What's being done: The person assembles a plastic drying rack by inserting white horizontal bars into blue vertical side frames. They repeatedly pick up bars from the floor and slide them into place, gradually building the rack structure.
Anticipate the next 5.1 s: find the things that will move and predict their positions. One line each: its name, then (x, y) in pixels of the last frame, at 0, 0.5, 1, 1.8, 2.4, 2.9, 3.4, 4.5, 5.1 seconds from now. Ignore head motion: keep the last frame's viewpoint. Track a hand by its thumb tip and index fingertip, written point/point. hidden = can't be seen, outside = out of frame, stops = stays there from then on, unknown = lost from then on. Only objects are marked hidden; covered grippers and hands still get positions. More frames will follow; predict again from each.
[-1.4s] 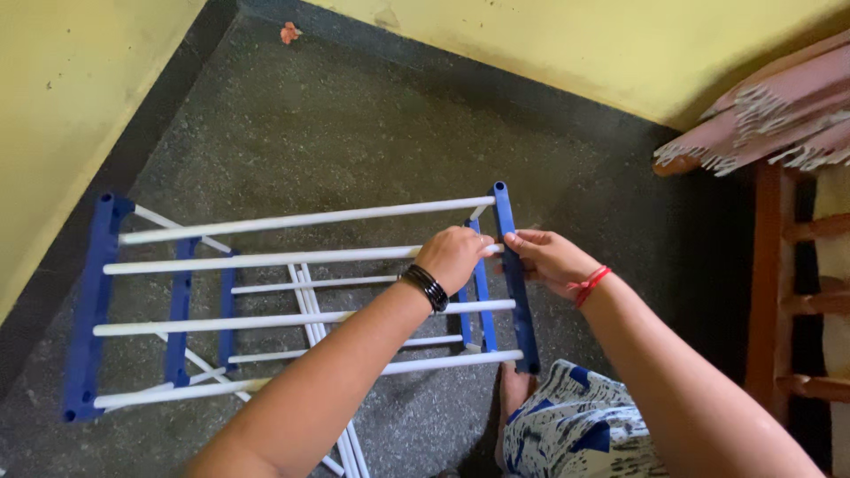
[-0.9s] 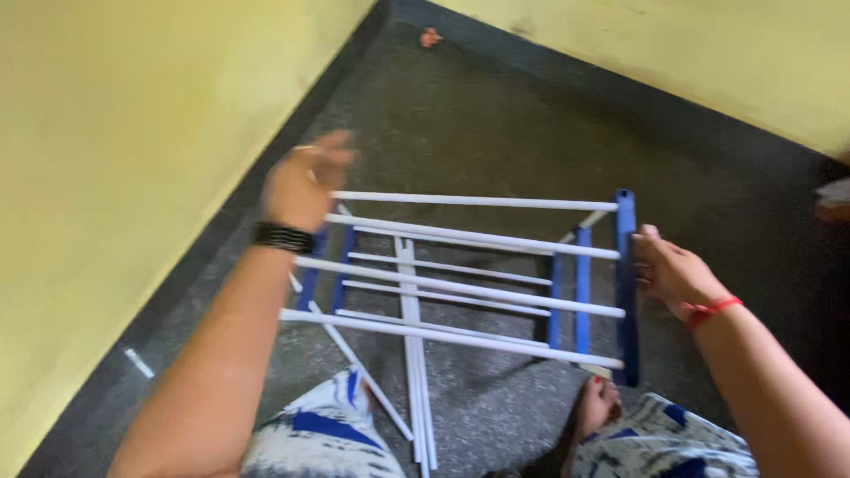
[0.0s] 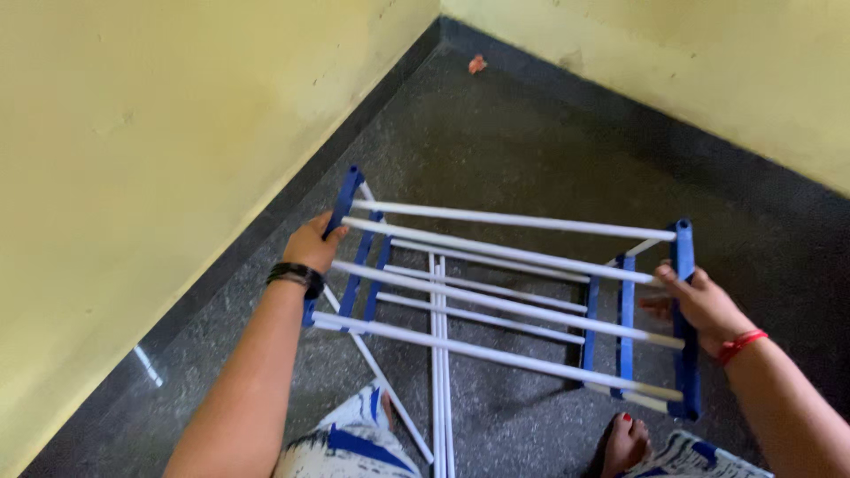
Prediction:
blue and white plastic rack: (494, 300) (506, 303) (512, 305) (510, 305) (489, 296) (501, 291) (480, 287) (482, 277) (482, 279)
white plastic bar: (513, 220) (518, 229) (536, 211) (526, 218) (506, 218) (509, 210) (500, 211) (506, 204) (504, 203)
white plastic bar: (505, 305) (487, 314) (477, 307) (480, 315) (462, 317) (497, 313) (475, 305) (482, 286) (480, 287)
left hand: (346, 227)/(335, 211) (355, 203)/(338, 183) (339, 204)/(327, 185) (353, 206)/(342, 186) (350, 210)/(337, 190) (402, 210)/(378, 170) (591, 306)/(588, 269) (590, 319)/(592, 311) (593, 316)/(593, 311)
right hand: (664, 267)/(676, 266) (487, 240)/(483, 214) (506, 209)/(488, 195) (491, 217)/(478, 205) (481, 220)/(467, 204) (749, 251)/(746, 233) (672, 301)/(668, 302) (694, 339)/(678, 335) (693, 341)/(678, 335)

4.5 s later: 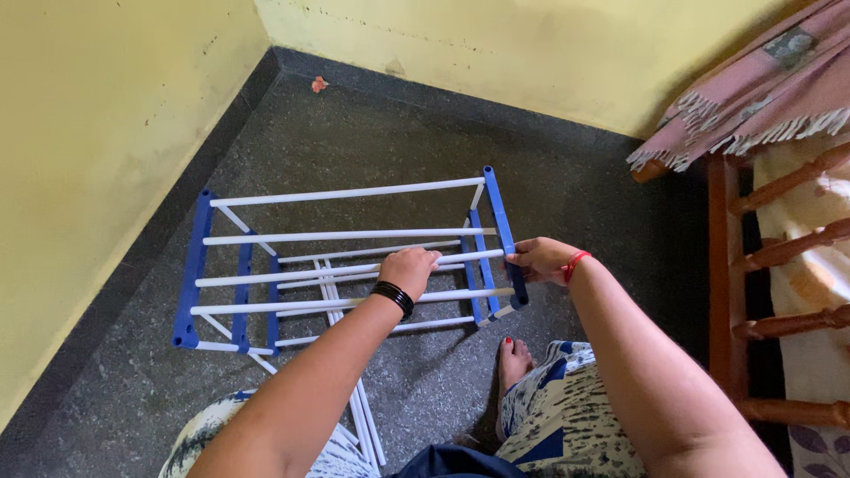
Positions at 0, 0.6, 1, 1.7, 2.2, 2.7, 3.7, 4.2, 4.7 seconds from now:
blue and white plastic rack: (348, 260) (349, 261) (348, 264) (379, 265) (387, 267) (391, 265) (395, 262) (392, 260) (375, 261)
white plastic bar: (348, 193) (346, 192) (345, 193) (371, 191) (381, 195) (383, 194) (386, 193) (381, 191) (370, 190)
white plastic bar: (351, 268) (349, 269) (350, 269) (376, 269) (389, 273) (392, 270) (399, 264) (395, 264) (382, 268)
left hand: (435, 265)/(437, 259) (436, 263)/(438, 259) (435, 264)/(437, 258) (215, 288)/(180, 263) (217, 304)/(199, 279) (212, 305)/(202, 280) (217, 305)/(205, 280) (213, 306)/(200, 281) (206, 307)/(193, 280)
right hand: (508, 255)/(502, 258) (509, 258)/(504, 259) (507, 257)/(503, 259) (404, 278)/(398, 255) (382, 282)/(379, 272) (383, 278)/(382, 275) (376, 274)/(373, 269) (379, 275)/(363, 260) (372, 273)/(364, 269)

